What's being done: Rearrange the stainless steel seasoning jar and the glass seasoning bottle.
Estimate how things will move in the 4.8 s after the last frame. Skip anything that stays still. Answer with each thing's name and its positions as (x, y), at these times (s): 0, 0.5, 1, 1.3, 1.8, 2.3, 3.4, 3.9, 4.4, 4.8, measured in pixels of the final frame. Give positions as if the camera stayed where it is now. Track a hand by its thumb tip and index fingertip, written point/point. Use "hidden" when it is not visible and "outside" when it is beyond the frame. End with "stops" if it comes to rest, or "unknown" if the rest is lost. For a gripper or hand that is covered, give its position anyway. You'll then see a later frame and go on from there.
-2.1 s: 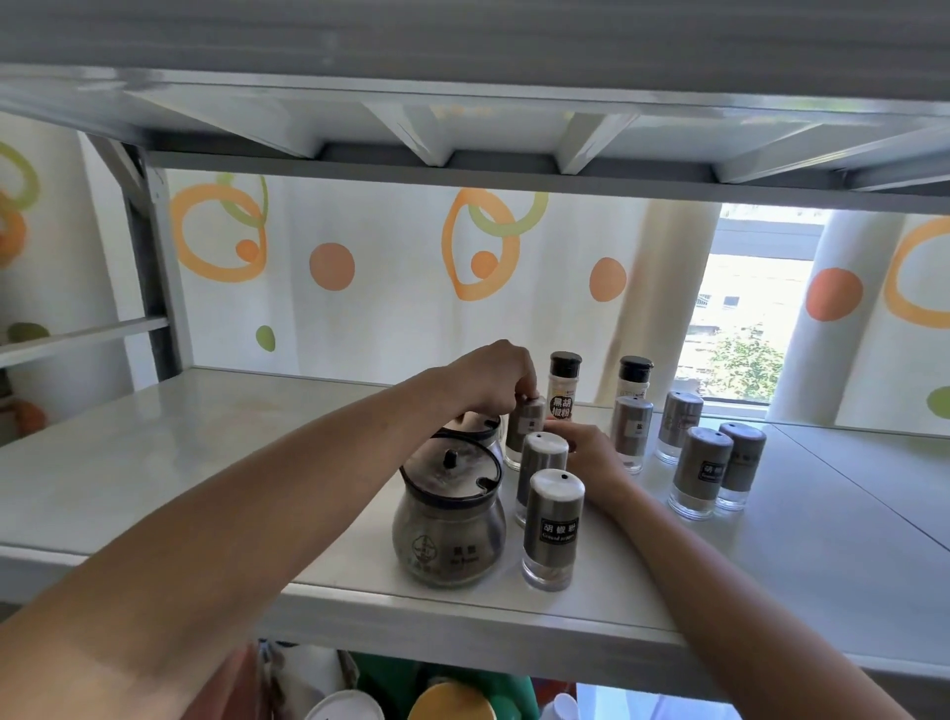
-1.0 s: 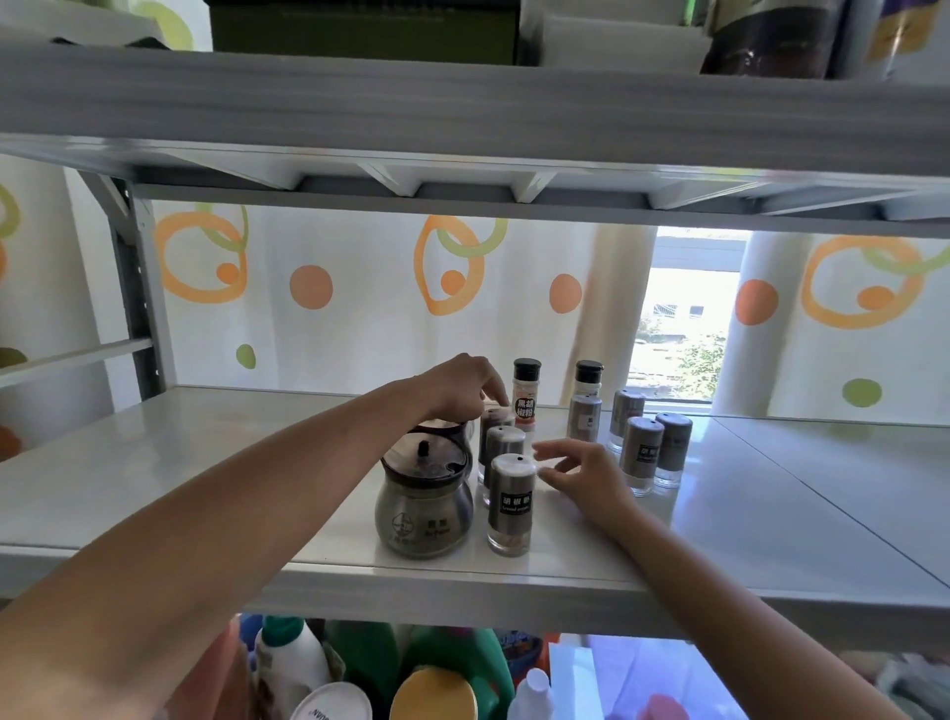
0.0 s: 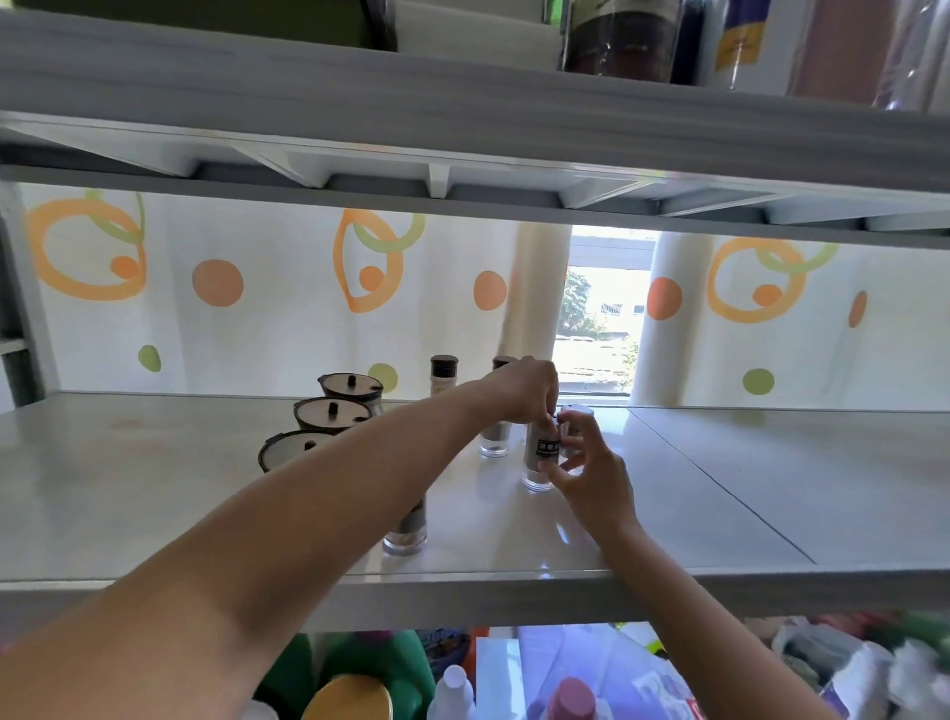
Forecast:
steel and glass seasoning shaker: (542, 453) (490, 478) (469, 501) (453, 504) stops
steel and glass seasoning shaker: (576, 435) (576, 435) (576, 435) (576, 435) (576, 435) (576, 435) (460, 442) (442, 443) stops
left hand: (553, 433)/(545, 422) (511, 450)/(496, 437) (490, 471)/(477, 454) (470, 476)/(460, 458) (460, 476)/(451, 452) (530, 418)/(547, 373) (429, 415)/(459, 413) (405, 425)/(435, 423) (408, 422)/(438, 427) (424, 392)/(455, 382)
right hand: (538, 458)/(558, 418) (486, 491)/(509, 436) (467, 521)/(493, 458) (446, 524)/(471, 470) (442, 524)/(469, 461) (558, 462)/(606, 420) (451, 479)/(463, 452) (449, 488)/(448, 462) (449, 498)/(453, 467) (498, 468)/(509, 439)

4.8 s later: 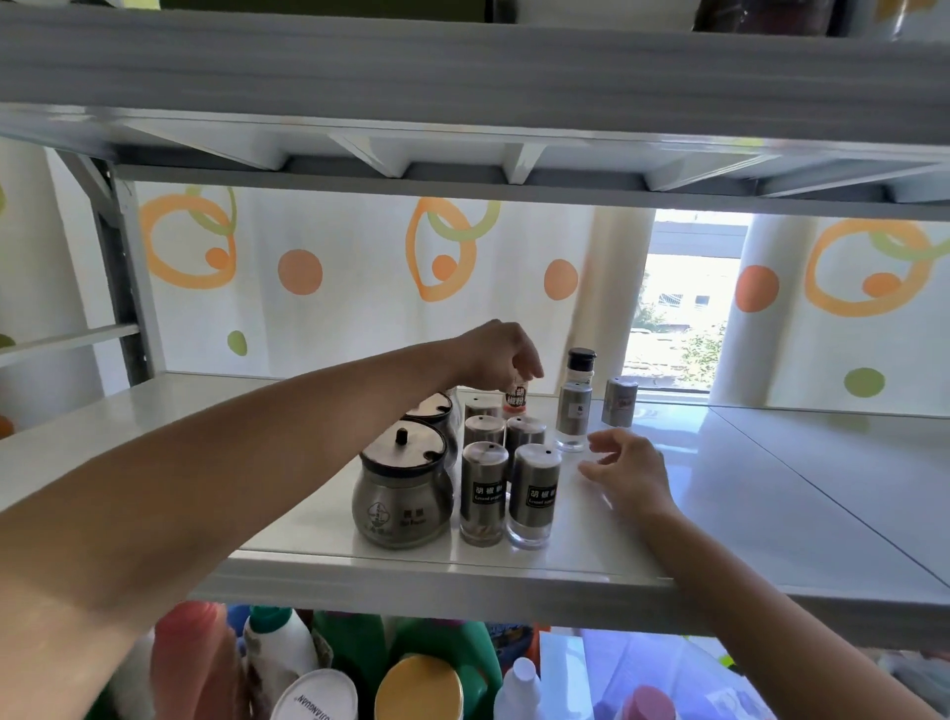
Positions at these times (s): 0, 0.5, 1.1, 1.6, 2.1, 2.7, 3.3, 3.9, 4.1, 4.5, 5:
steel and glass seasoning shaker: (573, 416) (571, 413) (539, 410) (520, 410) stops
steel and glass seasoning shaker: (617, 407) (617, 407) (617, 407) (617, 407) (618, 407) (617, 412) (573, 414) (538, 402) (522, 391) (496, 392) (486, 393)
left hand: (506, 384)/(536, 374) (528, 382)/(568, 375) (494, 373)/(531, 383) (473, 383)/(512, 392) (503, 364)/(527, 378) (577, 378)/(610, 372) (553, 367)/(585, 378) (506, 370)/(539, 379) (491, 366)/(526, 377) (465, 364)/(497, 373) (460, 370)/(486, 377)
right hand: (577, 464)/(588, 434) (565, 436)/(581, 410) (533, 443)/(541, 422) (527, 453)/(525, 432) (617, 416)/(618, 399) (607, 426)/(623, 395) (557, 429)/(578, 403) (530, 417)/(541, 387) (514, 413)/(521, 385) (509, 392)/(499, 387) (481, 375)/(506, 391)

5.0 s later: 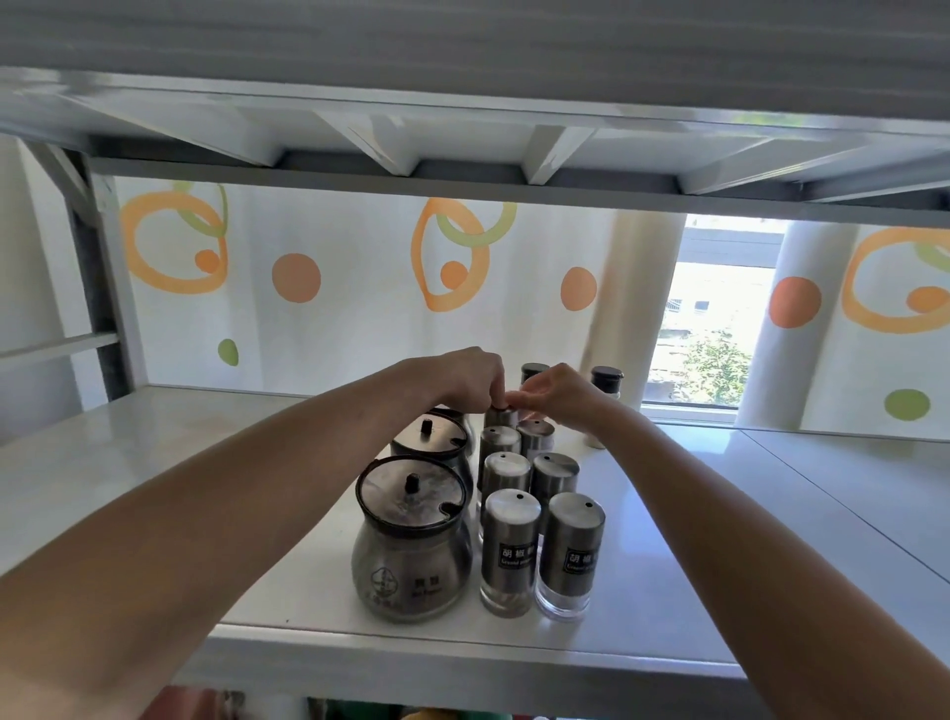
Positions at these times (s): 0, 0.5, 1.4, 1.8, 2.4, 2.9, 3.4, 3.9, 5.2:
glass spice bottle with black cap: (534, 377) (534, 377) (534, 377) (534, 377) (537, 401) (534, 410) stops
glass spice bottle with black cap: (604, 393) (604, 393) (604, 393) (604, 393) (604, 393) (604, 393) (604, 393) (604, 393) (577, 410)
left hand: (475, 394)/(503, 401) (482, 406)/(507, 410) (478, 419)/(500, 417) (487, 372)/(521, 347) (498, 374)/(533, 362) (492, 385)/(532, 374) (496, 393)/(518, 391) (503, 381)/(523, 391) (557, 369)/(565, 375)
right hand: (498, 398)/(525, 415) (508, 400)/(532, 425) (533, 432)/(538, 434) (565, 379)/(552, 359) (542, 379)/(542, 374) (537, 391)/(539, 381) (538, 402)/(535, 389) (538, 384)/(541, 385) (581, 382)/(584, 379)

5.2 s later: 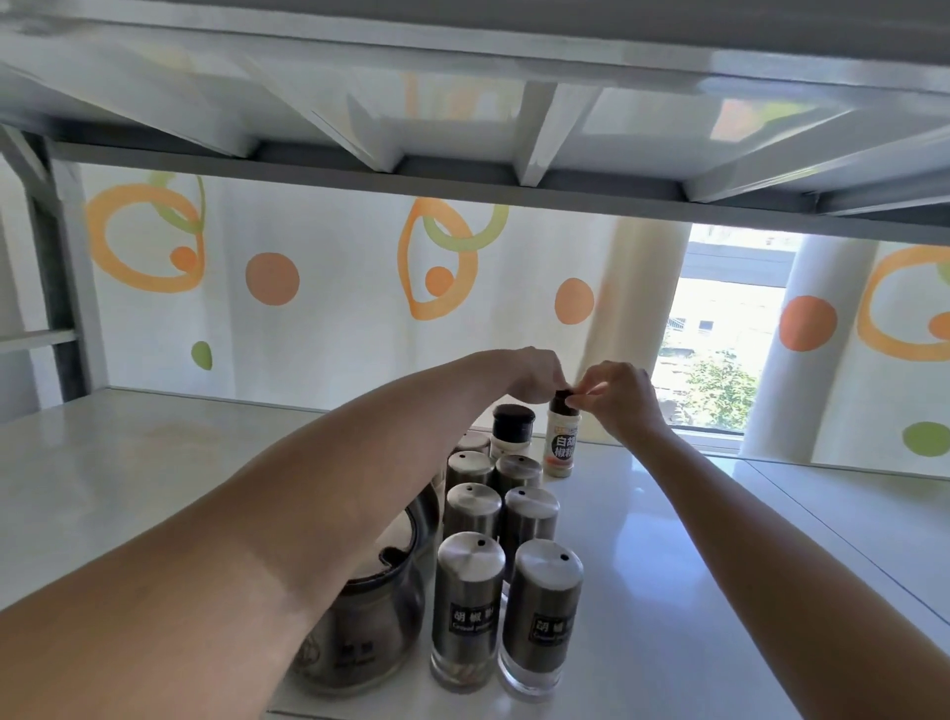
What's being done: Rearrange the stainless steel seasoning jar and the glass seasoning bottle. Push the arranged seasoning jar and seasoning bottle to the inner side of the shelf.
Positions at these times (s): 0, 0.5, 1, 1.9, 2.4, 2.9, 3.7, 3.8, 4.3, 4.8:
stainless steel seasoning jar with lid: (364, 606) (364, 606) (364, 606) (364, 606) (364, 606) (364, 606) (364, 606) (364, 606) (357, 587) (361, 584)
stainless steel seasoning jar with lid: (425, 517) (425, 517) (425, 517) (425, 517) (425, 517) (425, 517) (425, 517) (425, 517) (374, 476) (382, 473)
glass spice bottle with black cap: (561, 436) (507, 398) (477, 409) (461, 411) (459, 416) (461, 411) (470, 413) stops
left hand: (544, 388)/(553, 394) (498, 371)/(508, 376) (472, 370)/(481, 373) (452, 371)/(466, 377) (447, 383)/(462, 397) (435, 380)/(472, 383) (335, 400)/(368, 414) (345, 398)/(379, 419) (361, 412)/(404, 421) (364, 413)/(404, 421)
right hand: (570, 403)/(574, 400) (518, 395)/(522, 389) (493, 397)/(498, 388) (477, 401)/(482, 390) (475, 405)/(482, 393) (472, 401)/(484, 397) (606, 411)/(568, 422) (572, 406)/(527, 429) (556, 418)/(467, 440) (524, 422)/(471, 432)

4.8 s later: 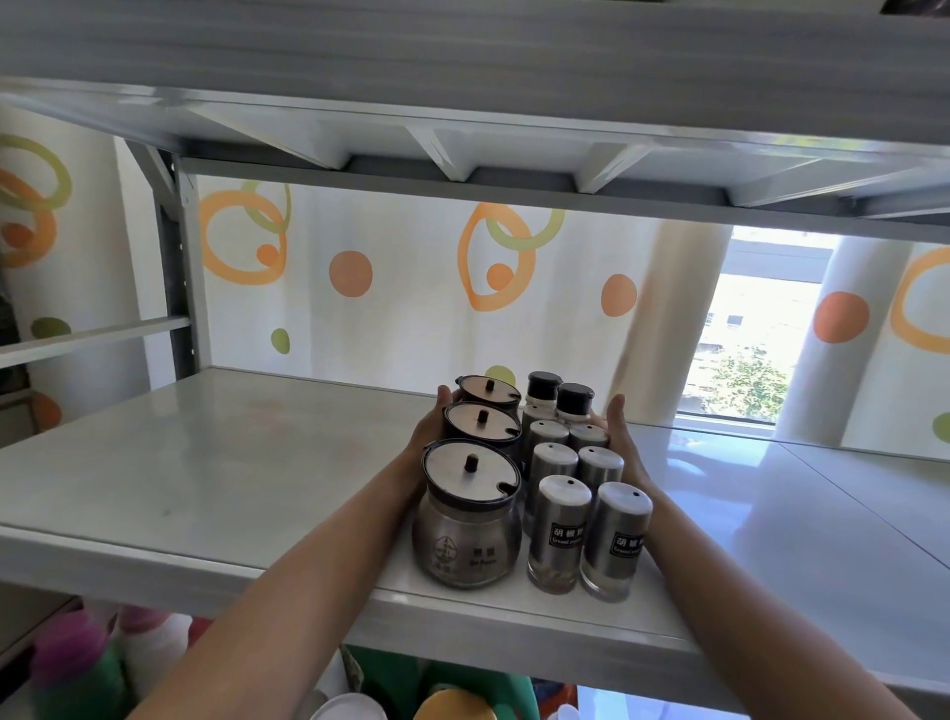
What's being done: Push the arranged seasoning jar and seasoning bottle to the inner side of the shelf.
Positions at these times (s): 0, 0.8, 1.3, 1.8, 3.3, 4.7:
stainless steel seasoning jar with lid: (468, 517) (476, 521) (475, 518) (479, 509) (478, 487) (478, 490)
steel and glass seasoning shaker: (560, 534) (558, 533) (557, 532) (561, 537) (557, 498) (547, 506)
steel and glass seasoning shaker: (615, 540) (613, 541) (611, 539) (618, 538) (605, 496) (591, 500)
steel and glass seasoning shaker: (598, 469) (599, 470) (599, 469) (603, 475) (595, 458) (592, 445)
left hand: (446, 389)/(482, 397) (406, 426)/(460, 429) (403, 429)/(452, 435) (491, 572)/(538, 559) (486, 549)/(538, 527) (434, 397)/(473, 408)
right hand: (596, 394)/(538, 406) (661, 433)/(608, 436) (649, 434)/(578, 433) (701, 518)/(590, 575) (612, 474)/(522, 525) (643, 432)/(586, 431)

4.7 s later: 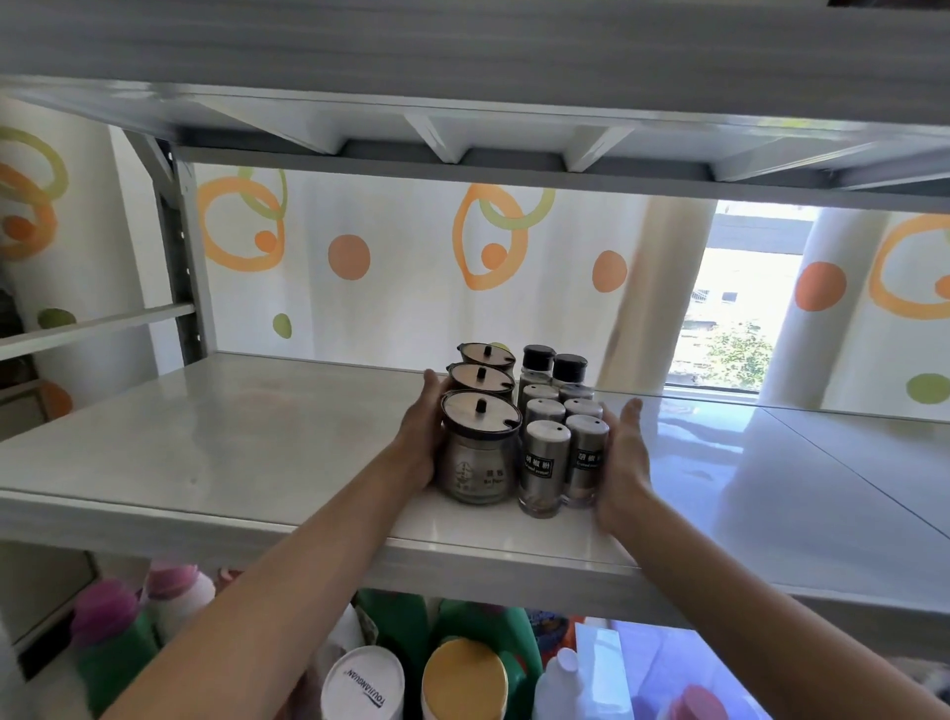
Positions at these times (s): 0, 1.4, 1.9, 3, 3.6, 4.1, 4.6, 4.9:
stainless steel seasoning jar with lid: (479, 450) (467, 446) (467, 446) (467, 446) (478, 450) (478, 450) (480, 433) (480, 428)
steel and glass seasoning shaker: (543, 468) (545, 466) (544, 461) (543, 459) (543, 459) (545, 460) (549, 447) (547, 442)
steel and glass seasoning shaker: (583, 460) (584, 460) (583, 460) (585, 458) (586, 457) (587, 458) (589, 443) (589, 441)
left hand: (435, 369)/(472, 380) (555, 462)/(556, 420) (556, 459)/(552, 419) (436, 339)/(450, 321) (419, 366)/(474, 382) (378, 373)/(415, 404) (480, 486)/(521, 462) (477, 482)/(521, 462)
right hand: (630, 395)/(579, 397) (583, 448)/(579, 417) (583, 451)/(577, 420) (668, 397)/(653, 391) (623, 374)/(561, 397) (680, 403)/(615, 440) (601, 421)/(526, 474) (598, 419)/(524, 472)

